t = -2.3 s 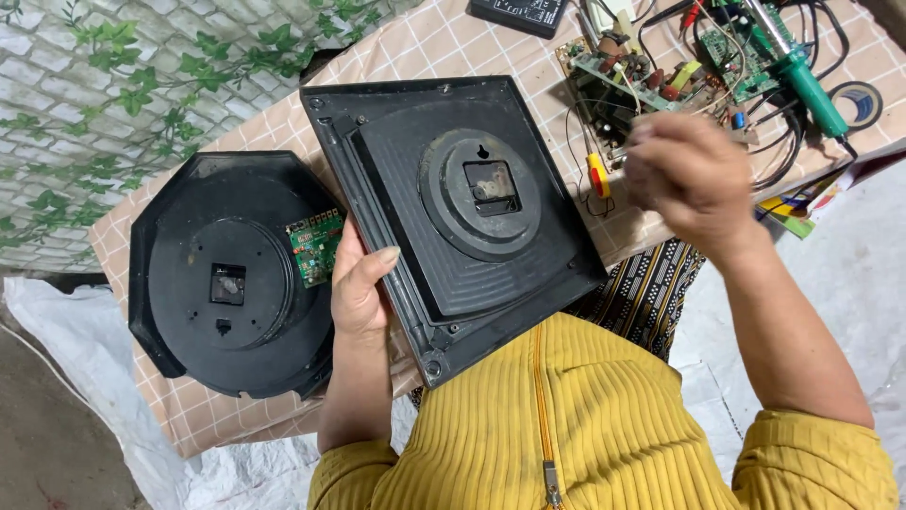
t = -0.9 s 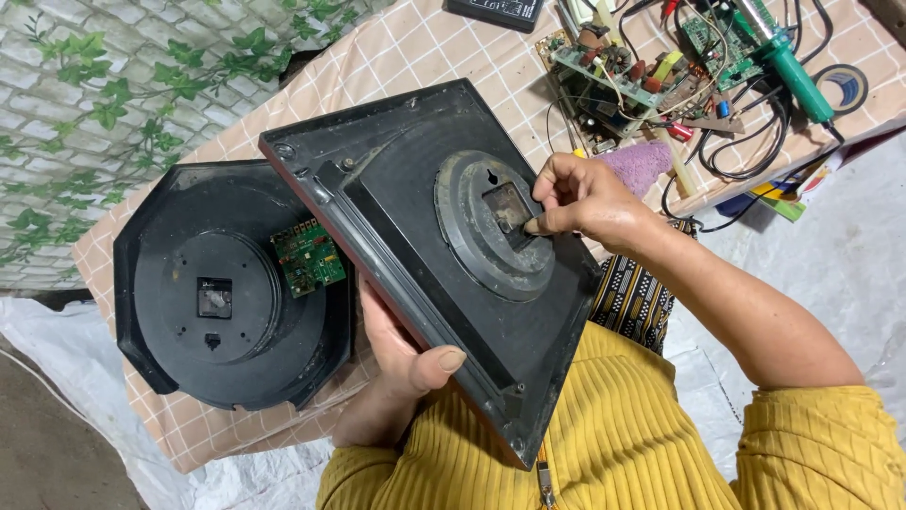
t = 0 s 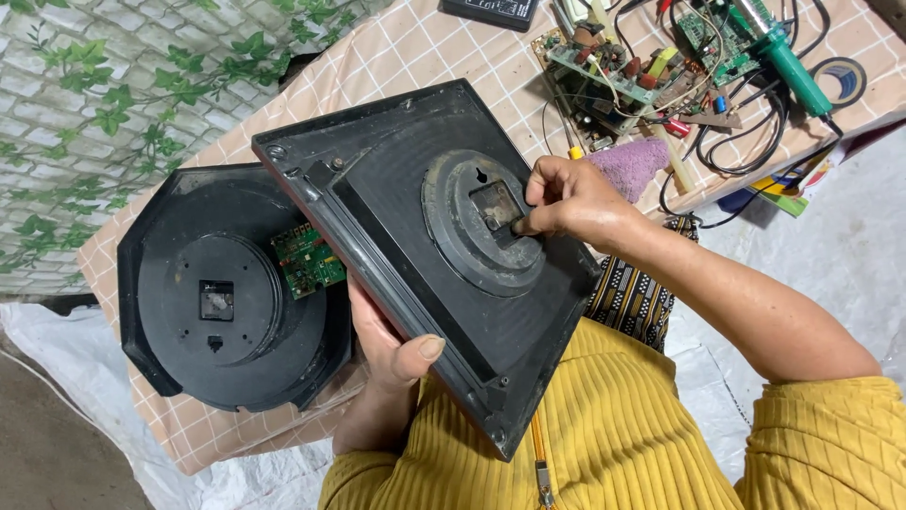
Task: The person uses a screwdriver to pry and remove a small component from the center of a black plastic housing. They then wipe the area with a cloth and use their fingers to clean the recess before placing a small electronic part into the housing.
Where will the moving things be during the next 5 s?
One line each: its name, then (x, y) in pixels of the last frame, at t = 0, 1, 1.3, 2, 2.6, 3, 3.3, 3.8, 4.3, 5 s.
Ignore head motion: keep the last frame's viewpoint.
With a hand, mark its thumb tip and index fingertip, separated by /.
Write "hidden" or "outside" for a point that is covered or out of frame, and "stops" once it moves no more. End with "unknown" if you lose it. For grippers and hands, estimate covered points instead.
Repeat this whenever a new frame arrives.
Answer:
square black plastic clock housing: (436, 244) (446, 245) (446, 244) (433, 238) (439, 235) (426, 238) (428, 232) (430, 227) (435, 234) (461, 245)
left hand: (455, 337)/(367, 231) (415, 309)/(357, 225) (418, 320)/(355, 231) (384, 300)/(352, 234) (371, 248)/(298, 192) (452, 227)/(445, 231) (437, 228)/(431, 233) (433, 234)/(424, 241) (433, 237)/(436, 200) (456, 233)/(453, 176)
right hand: (516, 230)/(525, 204) (520, 228)/(520, 203) (517, 226)/(515, 208) (536, 352)/(512, 253) (511, 339)/(494, 286) (481, 327)/(457, 294) (476, 322)/(440, 296) (460, 319)/(432, 299) (475, 322)/(448, 305) (521, 307)/(500, 283)

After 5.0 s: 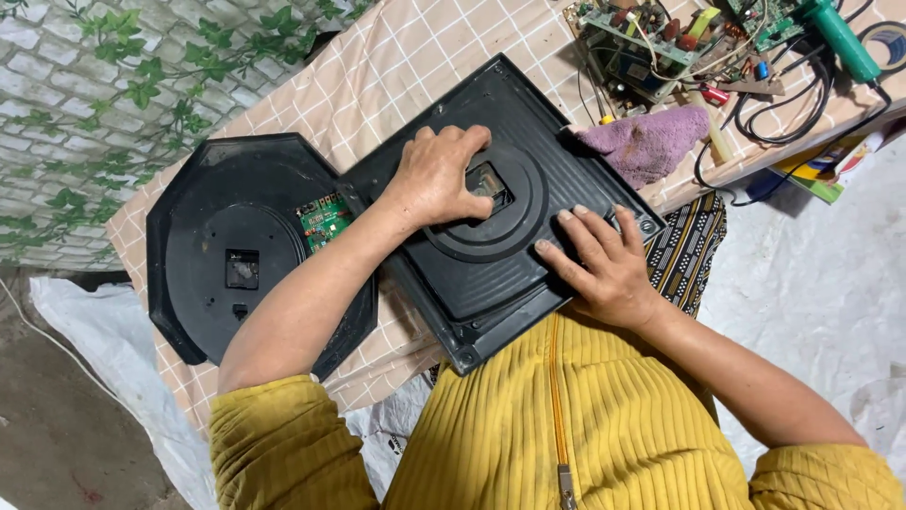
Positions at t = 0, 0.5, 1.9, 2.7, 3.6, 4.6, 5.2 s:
square black plastic clock housing: (495, 207) (499, 205) (447, 186) (446, 188) stops
green circuit board with yellow transformer: (651, 38) (651, 38) (651, 38) (651, 38) (651, 38) (655, 44) (674, 6)
left hand: (486, 201)/(485, 143) (496, 196)/(497, 133) (444, 182)/(414, 135) (443, 224)/(439, 163) (457, 252)/(457, 199) (587, 53)/outside (622, 37)/outside
right hand: (553, 275)/(533, 248) (566, 276)/(547, 249) (522, 163)/(516, 124) (567, 213)/(520, 119) (724, 54)/(741, 58) (727, 64)/(732, 53) (772, 31)/(768, 17)

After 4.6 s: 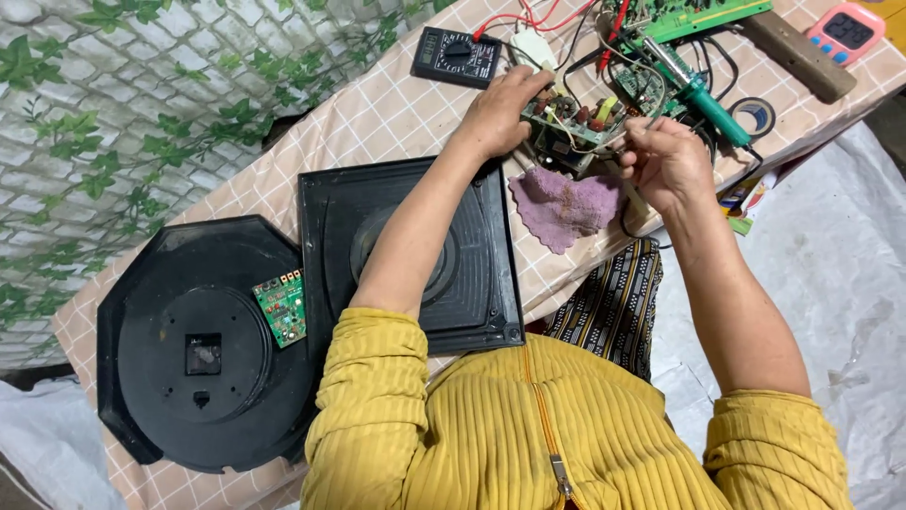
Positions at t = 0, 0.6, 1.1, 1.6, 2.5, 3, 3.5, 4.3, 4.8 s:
green circuit board with yellow transformer: (573, 120) (583, 92) (526, 103) (463, 77) (552, 205) (787, 20) (779, 47) (746, 55) (735, 59)
beige circuit board with blue transformer: (566, 150) (566, 150) (566, 150) (566, 150) (566, 150) (580, 146) (585, 152) (435, 124) (431, 180)
thin black wire: hidden hidden hidden hidden hidden hidden hidden (487, 91) (476, 130)
left hand: (520, 129)/(552, 74) (547, 115)/(545, 83) (512, 107)/(506, 82) (442, 88)/(442, 70) (526, 218)/(549, 168) (553, 149)/(544, 111) (585, 139)/(580, 127) (428, 111)/(426, 114) (413, 171)/(407, 173)
right hand: (631, 136)/(633, 127) (661, 109)/(656, 98) (668, 103)/(670, 98) (651, 133)/(696, 100) (574, 237)/(552, 165) (764, 70)/(802, 34) (767, 79)/(812, 34) (751, 85)/(776, 44) (737, 88)/(769, 48)

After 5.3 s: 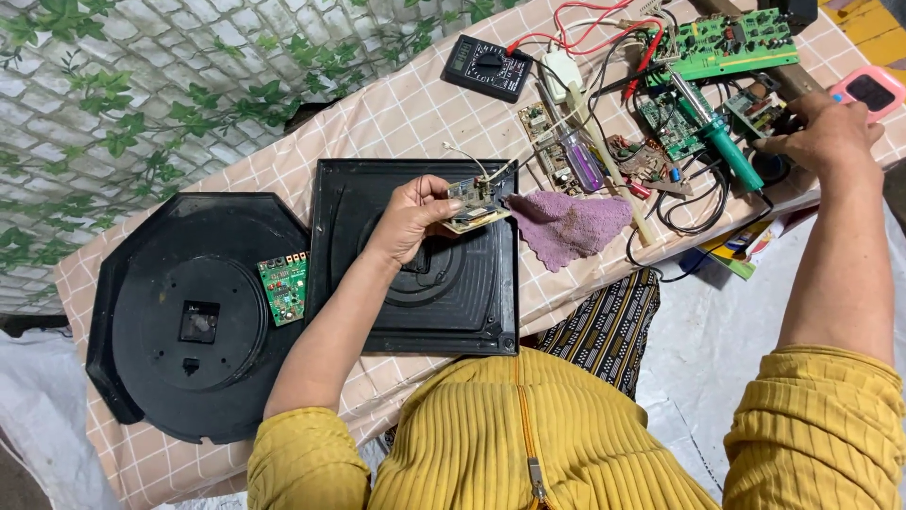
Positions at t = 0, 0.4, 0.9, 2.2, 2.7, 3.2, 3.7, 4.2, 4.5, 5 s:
green circuit board with yellow transformer: (759, 113) (758, 112) (738, 124) stops
beige circuit board with blue transformer: (474, 207) (498, 201) (552, 218) (600, 148) (595, 163) (562, 177) stops
thin black wire: (510, 164) hidden hidden (571, 197) (513, 181) (473, 213) (442, 246) (443, 246) (443, 251) (425, 272)
left hand: (457, 206)/(447, 194) (477, 197)/(469, 190) (545, 209)/(534, 198) (561, 199)/(553, 202) (474, 192)/(471, 196) (432, 227)/(441, 214) (434, 249)/(431, 202) (408, 266)/(408, 238) (403, 260)/(407, 247) (420, 282)/(424, 250)
right hand: (756, 139)/(794, 104) (766, 133)/(812, 92) (556, 211)/(559, 180) (600, 138)/(606, 132) (604, 155)/(623, 133) (602, 188)/(610, 140) (439, 254)/(443, 238) (466, 243)/(472, 240) (471, 248)/(477, 246) (433, 281)/(421, 268)

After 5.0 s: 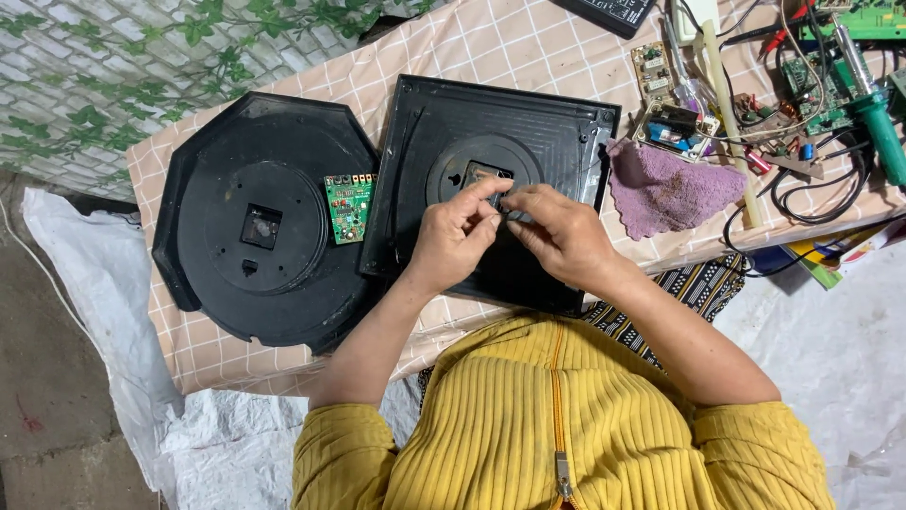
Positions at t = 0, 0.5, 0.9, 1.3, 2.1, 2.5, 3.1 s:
thin black wire: (504, 210) (504, 219) (510, 227) (512, 214) (518, 174) (508, 169) (503, 169)
left hand: (495, 220)/(508, 185) (476, 207)/(485, 177) (491, 229)/(500, 207) (504, 219)/(502, 210) (491, 181)/(493, 170) (492, 182)/(494, 170) (488, 188)/(490, 176)
right hand: (511, 221)/(502, 204) (510, 220)/(511, 220) (519, 227)/(520, 222) (511, 229)/(511, 225) (533, 180)/(532, 177) (521, 172)/(529, 178) (521, 171)/(528, 175)

